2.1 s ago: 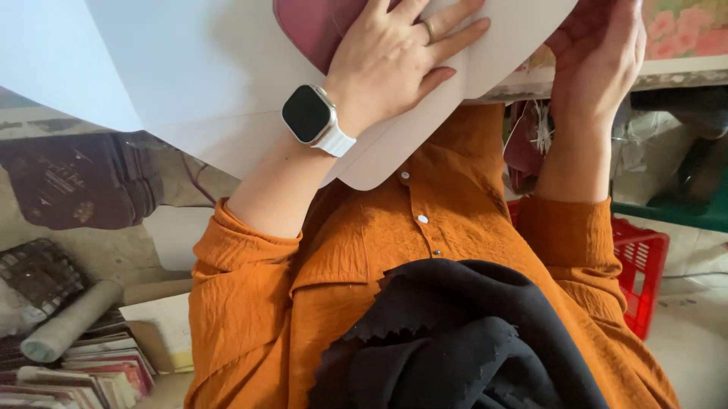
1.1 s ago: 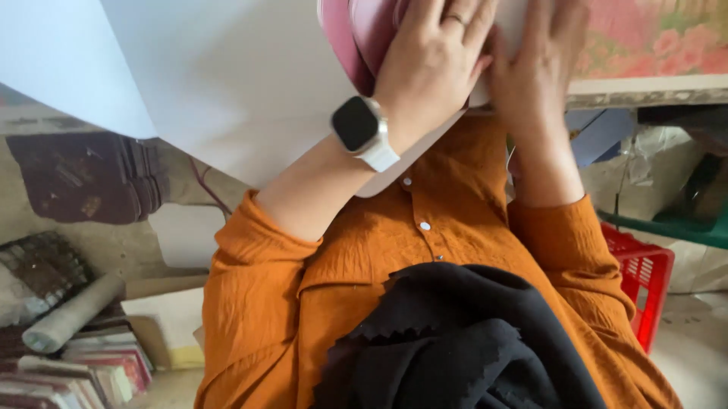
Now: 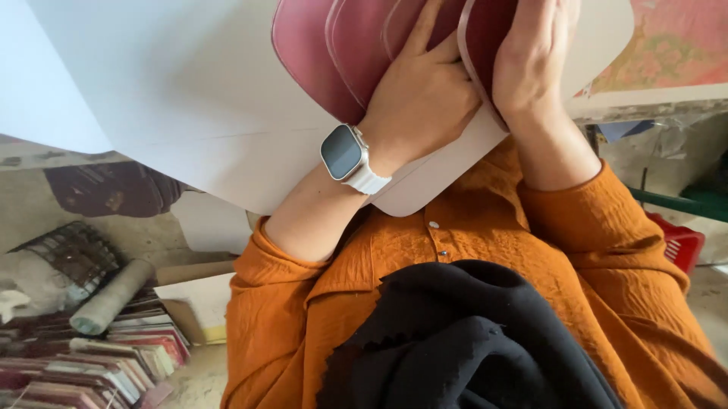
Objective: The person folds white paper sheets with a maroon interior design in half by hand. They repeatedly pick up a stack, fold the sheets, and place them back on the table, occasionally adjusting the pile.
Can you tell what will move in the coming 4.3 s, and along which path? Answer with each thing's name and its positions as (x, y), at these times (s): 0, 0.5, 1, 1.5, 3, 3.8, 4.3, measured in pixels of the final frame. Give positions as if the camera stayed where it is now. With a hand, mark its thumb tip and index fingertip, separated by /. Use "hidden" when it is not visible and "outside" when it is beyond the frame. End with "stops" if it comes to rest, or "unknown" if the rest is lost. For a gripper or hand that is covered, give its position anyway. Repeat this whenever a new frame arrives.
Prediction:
stack of white and maroon envelope sheets: (307, 85) (329, 127) (312, 119) (264, 95) (230, 117) (285, 111) (226, 70)
left hand: (469, 86)/(497, 61) (521, 57)/(530, 61) (506, 102)/(537, 59) (496, 72)/(511, 50) (477, 11)/outside (503, 79)/(509, 39) (467, 63)/(479, 59)

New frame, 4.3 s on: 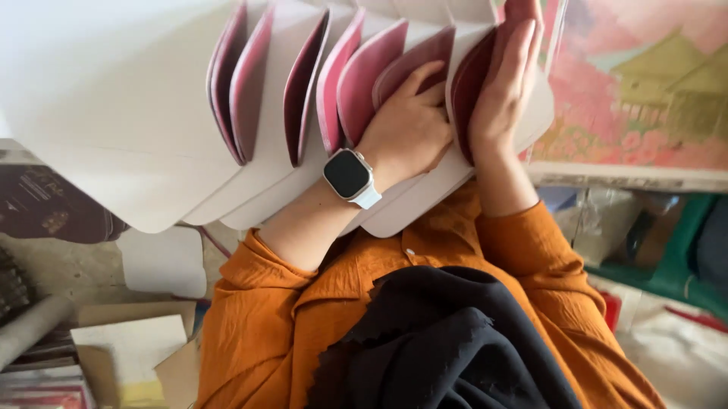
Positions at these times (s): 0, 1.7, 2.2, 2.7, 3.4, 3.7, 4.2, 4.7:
stack of white and maroon envelope sheets: (279, 102) outside (679, 33) stops
small batch of white and maroon envelope sheets: hidden (452, 146) (407, 101) (409, 90) (404, 97) (385, 91) (386, 80) (399, 88)
left hand: (446, 130)/(454, 129) (354, 175)/(369, 149) (486, 146)/(509, 116) (473, 120)/(497, 107) (487, 121)/(492, 127) (464, 111)/(464, 121) (479, 127)/(501, 109) (476, 110)/(495, 100)
right hand: (533, 34)/outside outside (515, 89)/(556, 68) (627, 26)/outside (524, 99)/(548, 79) (521, 87)/(552, 82) (595, 36)/(554, 16) (527, 73)/(527, 56)

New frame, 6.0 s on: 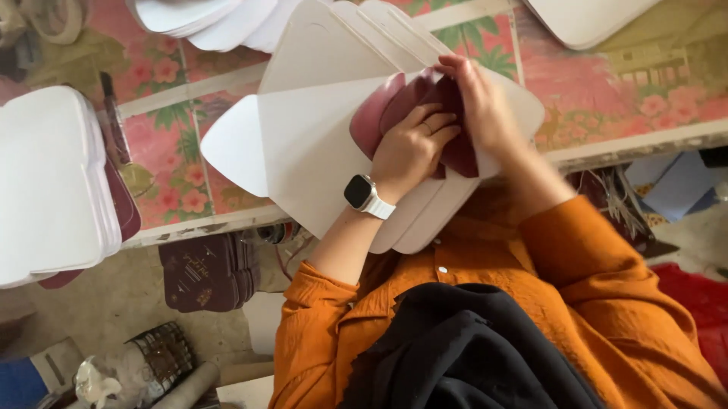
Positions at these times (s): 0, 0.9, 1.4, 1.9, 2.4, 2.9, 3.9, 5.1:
stack of white and maroon envelope sheets: (586, 16) (586, 16) (586, 16) (586, 16) (586, 16) outside (545, 129) (519, 46)
small batch of white and maroon envelope sheets: (358, 131) (354, 129) (335, 123) (351, 136) (490, 98) outside hidden hidden
left hand: (439, 126)/(453, 115) (477, 154)/(495, 126) (457, 150)/(461, 142) (364, 147)/(359, 118) (451, 170)/(435, 108) (420, 165)/(425, 152) (378, 180)/(330, 89) (338, 169)/(315, 106)
right hand: (464, 69)/(448, 59) (534, 89)/(533, 79) (453, 58)/(456, 29) (502, 156)/(499, 125) (615, 55)/(641, 36) outside (691, 153)/outside (592, 53)/(610, 52)

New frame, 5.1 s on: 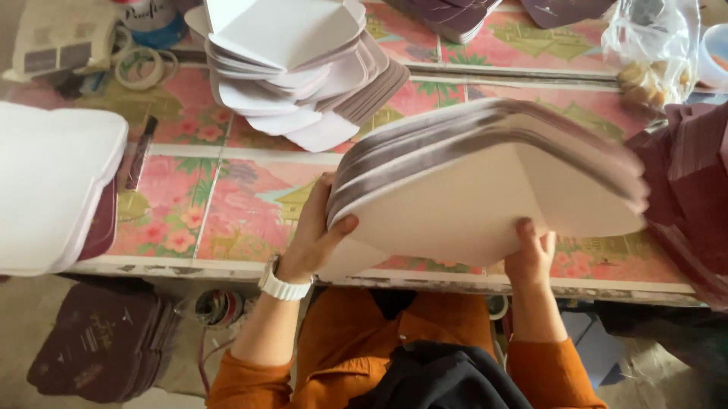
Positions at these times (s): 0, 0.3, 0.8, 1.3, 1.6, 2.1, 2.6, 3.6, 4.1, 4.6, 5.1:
stack of white and maroon envelope sheets: (483, 187) (465, 216) (469, 211) (487, 239) (463, 195) (418, 214) (426, 218) (440, 224) (445, 206) (443, 220) (448, 208)
left hand: (357, 223)/(350, 179) (344, 274)/(335, 168) (365, 262)/(321, 180) (371, 250)/(354, 203) (351, 226)/(338, 219) (459, 255)/(474, 220) (466, 246)/(472, 213) (448, 238)/(450, 227) (426, 198)/(428, 168) (453, 218)/(463, 217) (439, 225)/(443, 222)
right hand: (523, 209)/(533, 213) (521, 234)/(530, 241) (596, 209)/(595, 209) (572, 219)/(548, 220) (513, 213)/(501, 220) (479, 182)/(494, 201) (496, 218)/(519, 201) (488, 215)/(512, 206) (465, 172)/(465, 155) (492, 216)/(513, 200) (514, 202)/(518, 203)

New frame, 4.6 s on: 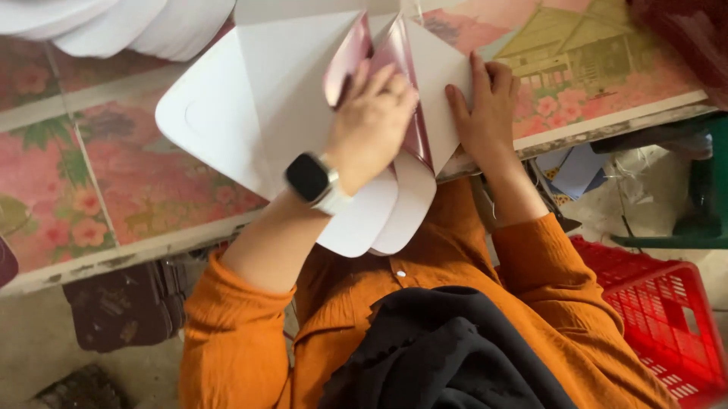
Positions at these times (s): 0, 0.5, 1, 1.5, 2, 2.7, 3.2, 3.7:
stack of white and maroon envelope sheets: (387, 119) (387, 106) (344, 106) (349, 141) (288, 220) (352, 120) (340, 114) (334, 102)
bundle of white and maroon envelope sheets: (301, 114) (288, 107) (281, 113) (345, 80) (129, 132) (6, 164) stops
left hand: (400, 111)/(413, 103) (382, 130)/(386, 124) (322, 85)/(308, 36) (469, 128)/(428, 72) (22, 299)/(35, 246) (410, 141)/(426, 109) (398, 113)/(407, 82) (415, 103)/(401, 61)
right hand: (453, 86)/(478, 51) (478, 60)/(485, 57) (351, 68)/(348, 29) (428, 161)/(436, 136) (510, 126)/(492, 118) (453, 101)/(478, 74) (460, 31)/(444, 20) (393, 62)/(384, 54)

